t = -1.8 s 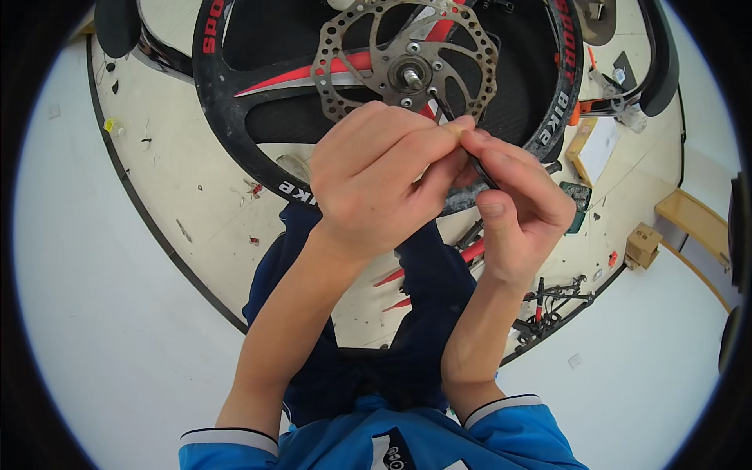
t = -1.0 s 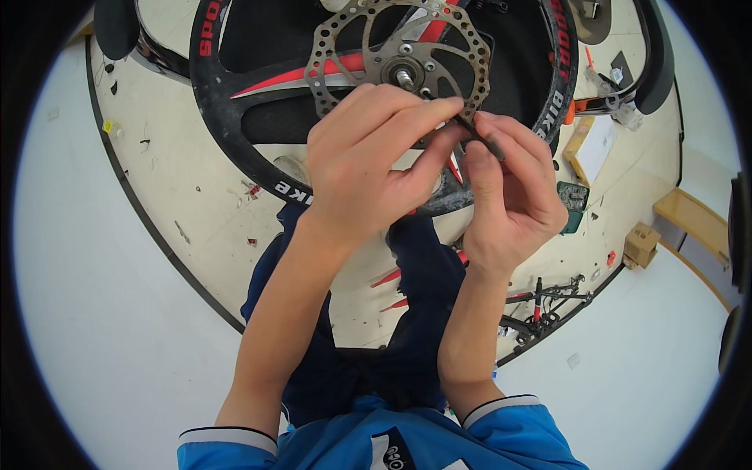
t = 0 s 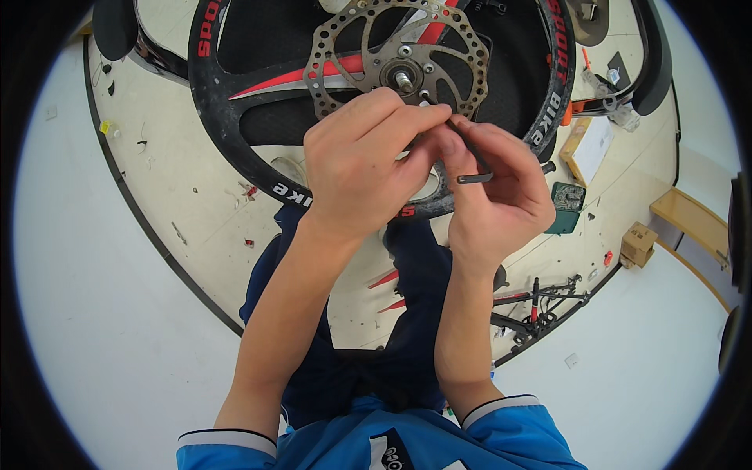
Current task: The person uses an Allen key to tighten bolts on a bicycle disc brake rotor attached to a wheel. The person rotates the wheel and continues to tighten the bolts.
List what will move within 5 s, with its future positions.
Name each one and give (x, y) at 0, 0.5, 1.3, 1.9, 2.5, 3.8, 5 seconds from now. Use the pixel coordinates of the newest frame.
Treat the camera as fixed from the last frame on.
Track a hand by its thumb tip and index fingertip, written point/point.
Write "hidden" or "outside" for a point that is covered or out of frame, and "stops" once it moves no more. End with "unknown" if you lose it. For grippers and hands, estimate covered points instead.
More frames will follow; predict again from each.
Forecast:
black L-shaped Allen key: (468, 143) (478, 143) (467, 124) (464, 114) (466, 135) (443, 122) (438, 130)
left hand: (430, 135)/(438, 113) (432, 114)/(433, 94) (430, 109)/(445, 79) (432, 104)/(438, 79) (431, 108)/(445, 78) (407, 98)/(413, 67) (409, 104)/(413, 76)
right hand: (436, 145)/(469, 125) (446, 140)/(476, 123) (439, 124)/(465, 103) (436, 114)/(462, 95) (440, 132)/(453, 104) (415, 115)/(432, 90) (417, 119)/(434, 95)

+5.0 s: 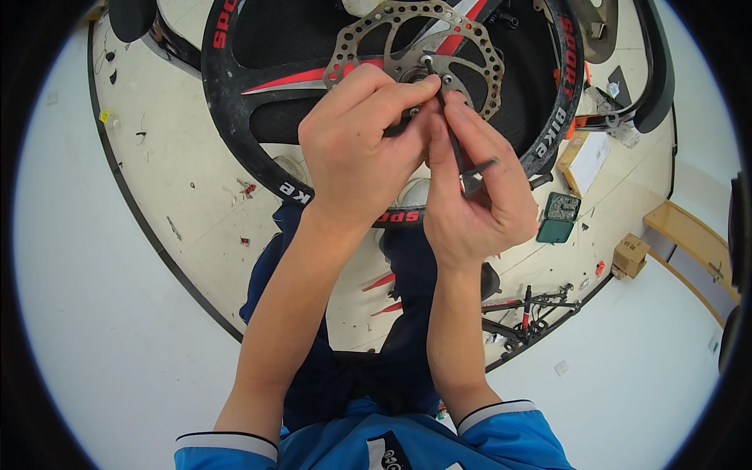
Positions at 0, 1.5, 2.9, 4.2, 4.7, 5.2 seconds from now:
black L-shaped Allen key: (454, 139) (465, 148) (466, 175) (476, 160) (470, 181) (430, 182)
left hand: (425, 111)/(432, 84) (439, 123)/(459, 98) (437, 151)/(450, 133) (439, 137)/(450, 120) (424, 140)/(443, 124) (396, 150)/(410, 121)
right hand: (433, 127)/(453, 105) (446, 135)/(465, 126) (446, 157)/(473, 151) (450, 153)/(463, 131) (449, 155)/(464, 141) (411, 157)/(428, 145)

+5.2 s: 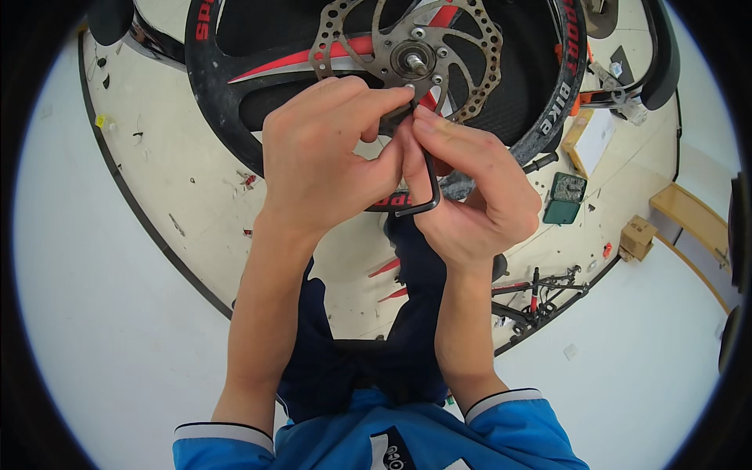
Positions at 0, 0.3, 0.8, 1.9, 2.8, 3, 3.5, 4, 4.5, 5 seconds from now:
black L-shaped Allen key: (429, 162) (425, 157) (453, 144) (449, 139) (427, 116) (440, 138) (447, 113) (448, 119) (438, 125) (422, 120)
left hand: (391, 130)/(404, 98) (395, 131)/(408, 96) (408, 120)/(416, 99) (402, 116)/(414, 93) (399, 112)/(412, 90) (390, 113)/(420, 83) (407, 108)/(420, 88) (410, 111)/(427, 87) (413, 112)/(426, 88) (416, 180)/(414, 174)
right hand: (408, 136)/(424, 122) (407, 133)/(420, 119) (421, 125)/(444, 101) (422, 126)/(438, 102) (424, 127)/(433, 99) (427, 124)/(435, 96) (431, 123)/(437, 91) (434, 132)/(459, 111) (456, 136)/(447, 127) (433, 114)/(437, 110)

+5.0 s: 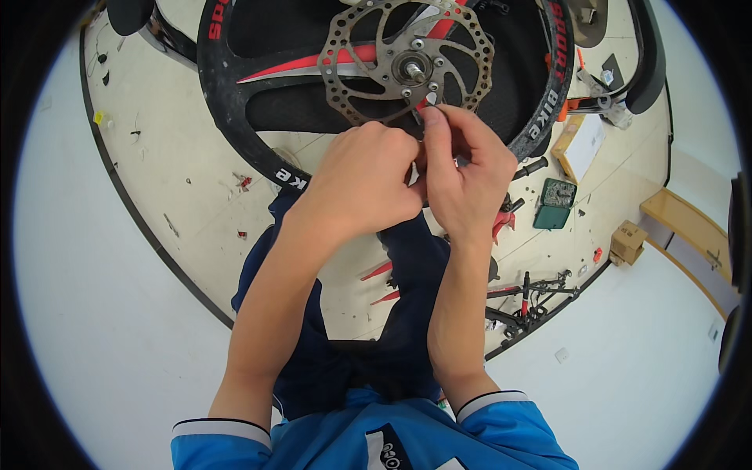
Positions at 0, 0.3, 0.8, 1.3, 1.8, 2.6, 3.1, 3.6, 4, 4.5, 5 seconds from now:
black L-shaped Allen key: (418, 123) (406, 138) (397, 141) (367, 114) (363, 101) (373, 114) (361, 84) (364, 88) (356, 82) (361, 74) (379, 64)
left hand: (411, 180)/(409, 174) (395, 178)/(389, 177) (378, 175)/(365, 172) (352, 121)/(348, 123) (344, 101)/(343, 101) (356, 125)/(335, 148) (358, 80)/(347, 67) (348, 36)/(353, 41) (334, 23)/(332, 19) (265, 13)/(294, 12) outside
right hand: (429, 117)/(432, 114) (413, 103)/(416, 106) (408, 99)/(406, 115) (419, 99)/(400, 129) (421, 99)/(397, 135) (426, 81)/(394, 119) (424, 82)/(390, 120) (418, 88)/(390, 122) (464, 87)/(452, 104) (487, 47)/(455, 43) (474, 52)/(449, 56)

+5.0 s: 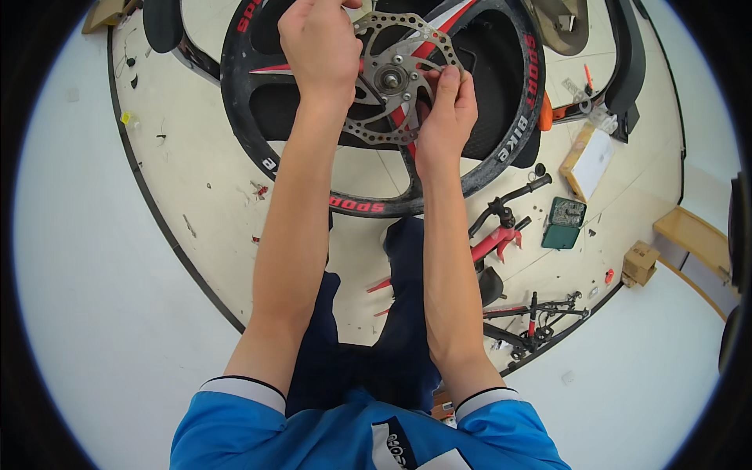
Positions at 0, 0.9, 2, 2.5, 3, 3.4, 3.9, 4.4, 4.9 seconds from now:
black L-shaped Allen key: (362, 81) (366, 81) (354, 97) (370, 104) (376, 107) (371, 109) (366, 105) (367, 106) (365, 98)
left hand: outside/(344, 11) outside/(345, 13) (290, 41)/(284, 86) (297, 57)/(297, 103) (291, 65)/(300, 109) (278, 79)/(302, 115) (262, 92)/(301, 125) (263, 93)/(301, 122) (303, 69)/(316, 92)

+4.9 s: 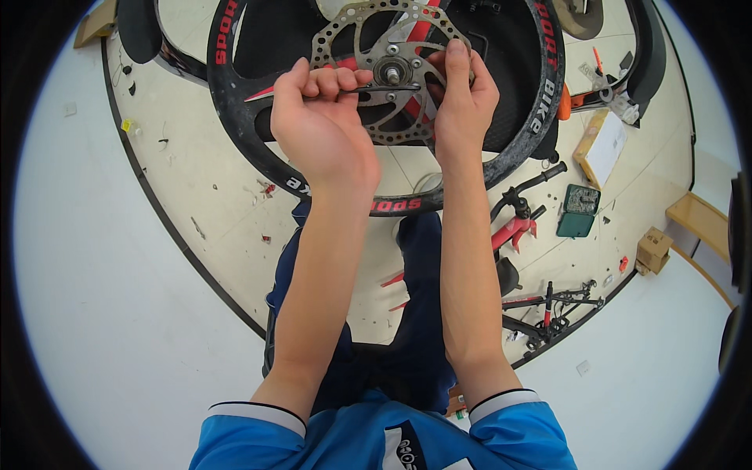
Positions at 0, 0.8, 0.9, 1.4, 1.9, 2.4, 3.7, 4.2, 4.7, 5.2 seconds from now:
black L-shaped Allen key: (367, 89) (360, 138) (359, 137) (358, 134) (453, 135) (434, 130) (368, 106) (370, 99) (435, 131) (437, 137)
left hand: (295, 63)/(312, 86) (256, 67)/(282, 78) (241, 72)/(268, 84) (387, 123)/(385, 120) (449, 155)/(444, 157) (439, 143)/(436, 141) (377, 109)/(360, 97) (369, 106)/(349, 99) (444, 139)/(429, 157) (442, 128)/(440, 154)
right hand: (452, 43)/(433, 50) (481, 94)/(468, 98) (431, 133)/(421, 137) (418, 127)/(418, 111) (458, 107)/(454, 87) (432, 104)/(432, 94) (418, 106)/(425, 92) (421, 104)/(422, 88) (443, 104)/(437, 87) (443, 105)/(433, 87)

